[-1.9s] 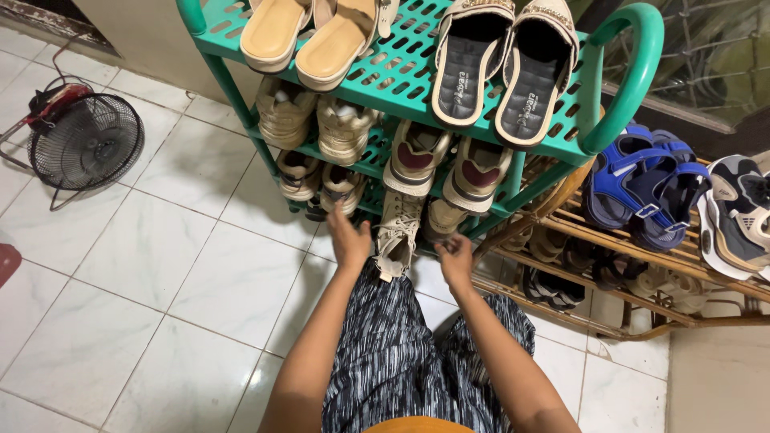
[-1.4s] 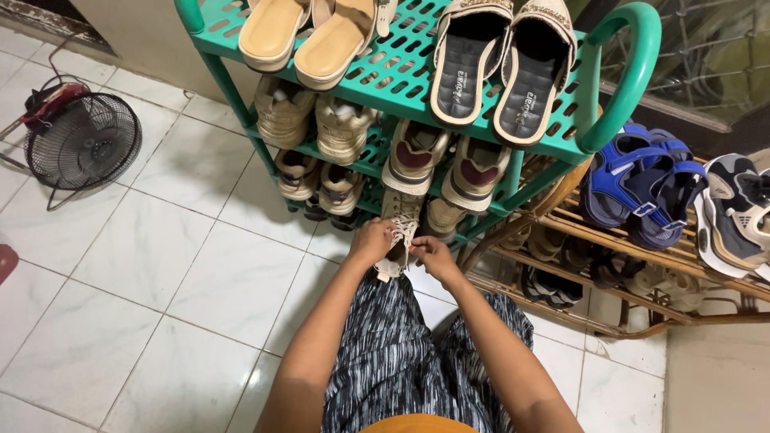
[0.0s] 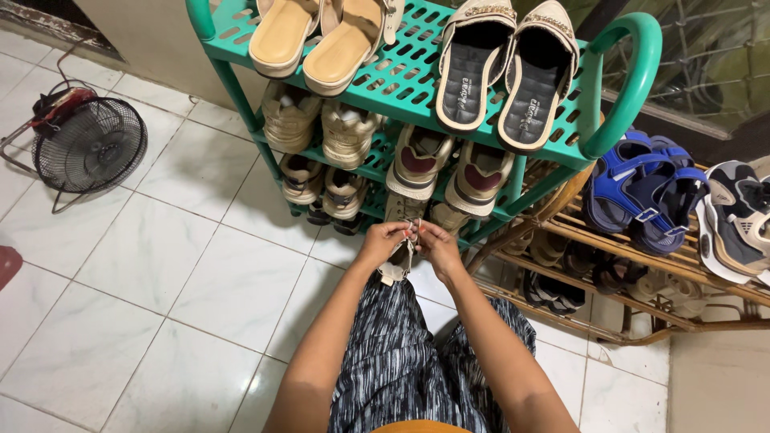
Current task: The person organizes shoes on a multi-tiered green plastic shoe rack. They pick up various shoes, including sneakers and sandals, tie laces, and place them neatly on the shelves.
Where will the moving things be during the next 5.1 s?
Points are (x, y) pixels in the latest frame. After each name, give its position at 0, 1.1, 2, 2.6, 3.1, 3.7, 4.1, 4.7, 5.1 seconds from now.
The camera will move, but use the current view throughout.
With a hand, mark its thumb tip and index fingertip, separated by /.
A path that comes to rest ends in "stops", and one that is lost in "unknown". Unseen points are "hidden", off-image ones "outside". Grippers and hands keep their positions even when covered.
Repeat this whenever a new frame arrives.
left hand: (408, 231)/(411, 225) (407, 234)/(406, 227) (411, 238)/(404, 231) (411, 233)/(406, 230) (405, 229)/(403, 228) (380, 224)/(380, 226) (385, 261)/(376, 249) (392, 286)/(379, 268) (395, 280)/(379, 256)
right hand: (422, 228)/(415, 222) (414, 238)/(413, 233) (417, 234)/(416, 231) (417, 236)/(415, 234) (419, 233)/(417, 232) (427, 239)/(426, 238) (414, 250)/(422, 245) (407, 252)/(401, 256) (417, 209)/(407, 220)

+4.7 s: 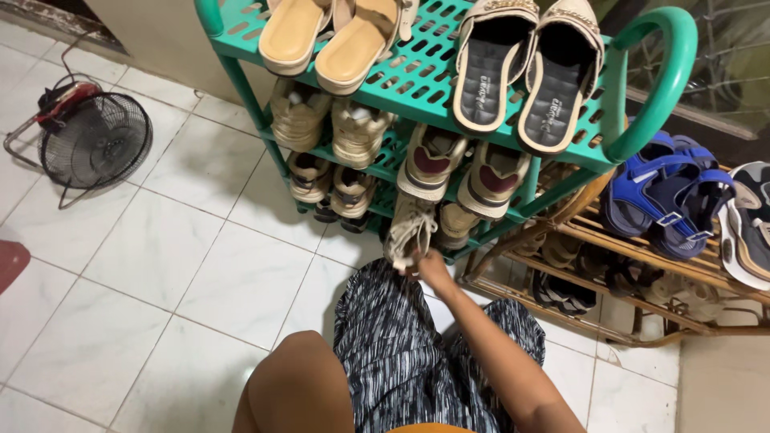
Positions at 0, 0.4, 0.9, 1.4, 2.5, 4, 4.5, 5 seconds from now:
beige lace-up sneaker: (410, 232) (402, 222) (407, 220) (407, 211) (414, 210) stops
black sneaker with cream heel: (351, 192) (351, 192) (351, 192) (351, 192) (354, 188) (364, 223) stops
left hand: (408, 293)/(396, 275) (410, 285)/(396, 262) (404, 240)/(386, 204) (409, 219)/(386, 199) (355, 203)/(353, 182) (375, 299)/(375, 282) (367, 229)/(357, 214) (361, 240)/(359, 237)
right hand: (416, 251)/(410, 255) (427, 207)/(416, 218) (445, 227)/(458, 218) (457, 228)/(477, 212) (474, 219)/(481, 208) (373, 264)/(377, 239) (379, 267)/(383, 242) (379, 272)/(385, 243)

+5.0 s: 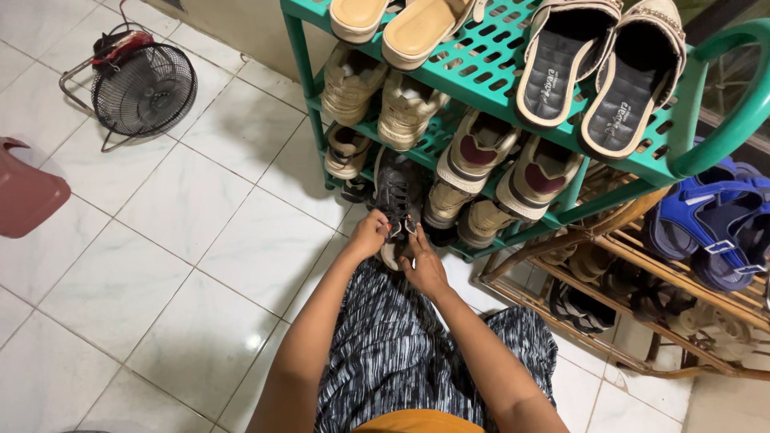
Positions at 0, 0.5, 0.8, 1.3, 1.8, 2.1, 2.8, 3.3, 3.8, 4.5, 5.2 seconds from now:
left hand: (387, 226)/(386, 224) (414, 212)/(407, 204) (411, 209)/(407, 208) (407, 203)/(409, 207) (369, 185)/(367, 177) (385, 187)/(382, 172) (411, 240)/(414, 221) (420, 236)/(413, 227) (397, 210)/(403, 196) (398, 227)/(403, 222) (401, 230)/(402, 227)

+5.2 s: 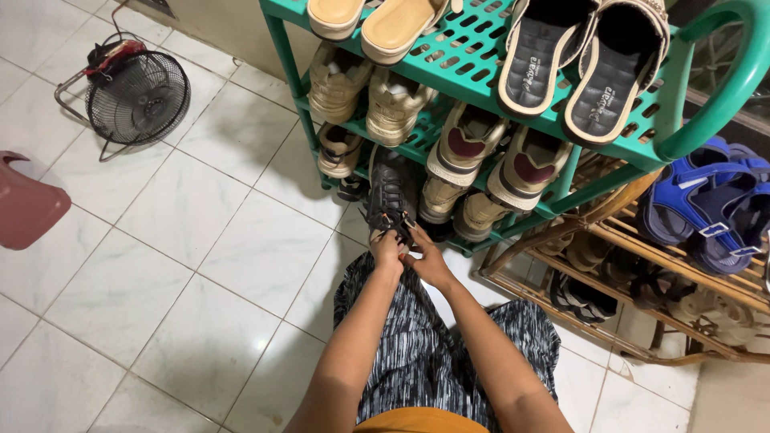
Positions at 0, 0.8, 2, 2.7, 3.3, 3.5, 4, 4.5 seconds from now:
left hand: (395, 228)/(396, 224) (369, 214)/(393, 218) (401, 233)/(403, 229) (392, 237)/(383, 226) (392, 237)/(387, 224) (401, 226)/(390, 201) (392, 214)/(391, 207) (382, 212)/(378, 202)
right hand: (402, 258)/(410, 227) (399, 256)/(408, 227) (409, 239)/(413, 221) (415, 233)/(419, 223) (418, 214)/(427, 210) (408, 213)/(419, 208) (411, 220)/(423, 215) (395, 242)/(412, 255)

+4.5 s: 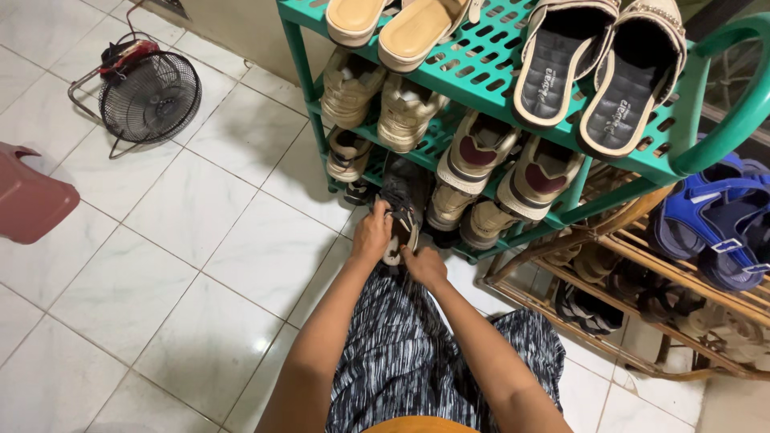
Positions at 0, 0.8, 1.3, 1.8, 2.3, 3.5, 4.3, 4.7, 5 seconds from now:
black sneaker with cream heel: (403, 209) (396, 210) (394, 213) (389, 203) (385, 201) (384, 195) (398, 174) stops
black sneaker with cream heel: (348, 155) (348, 155) (348, 155) (348, 155) (348, 155) (348, 155) (339, 152) (349, 164) (363, 171)
left hand: (388, 216)/(385, 206) (393, 251)/(392, 230) (379, 255)/(382, 246) (368, 234)/(369, 235) (362, 239)/(362, 239) (369, 223)/(373, 216) (362, 179)/(360, 149) (357, 158)/(353, 159) (369, 172)/(368, 173)
right hand: (401, 246)/(416, 260) (410, 228)/(403, 241) (404, 251)/(409, 231) (399, 253)/(407, 224) (401, 257)/(412, 226) (402, 246)/(417, 215) (417, 254)/(434, 224) (419, 254)/(435, 225) (414, 249)/(426, 222)

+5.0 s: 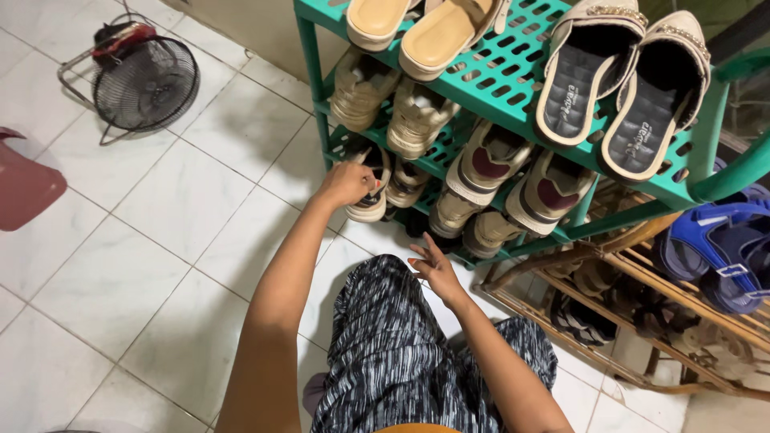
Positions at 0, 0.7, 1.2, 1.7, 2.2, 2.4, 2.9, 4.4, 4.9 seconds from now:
black sneaker with cream heel: (367, 183) (372, 196) (368, 202) (359, 222) (364, 224) (371, 226) (379, 224) (387, 232) (390, 229)
left hand: (372, 183)/(371, 184) (382, 183)/(379, 188) (375, 216)/(376, 214) (371, 266)/(376, 262) (373, 283)/(365, 273) (381, 283)/(379, 277) (385, 262)/(385, 263) (388, 178)/(375, 160) (385, 178)/(369, 161)
right hand: (415, 261)/(427, 233) (399, 234)/(401, 213) (393, 217)/(389, 220) (376, 232)/(389, 229) (401, 263)/(402, 245) (406, 270)/(408, 251) (407, 274)/(408, 253) (410, 279)/(407, 273) (419, 269)/(423, 271)

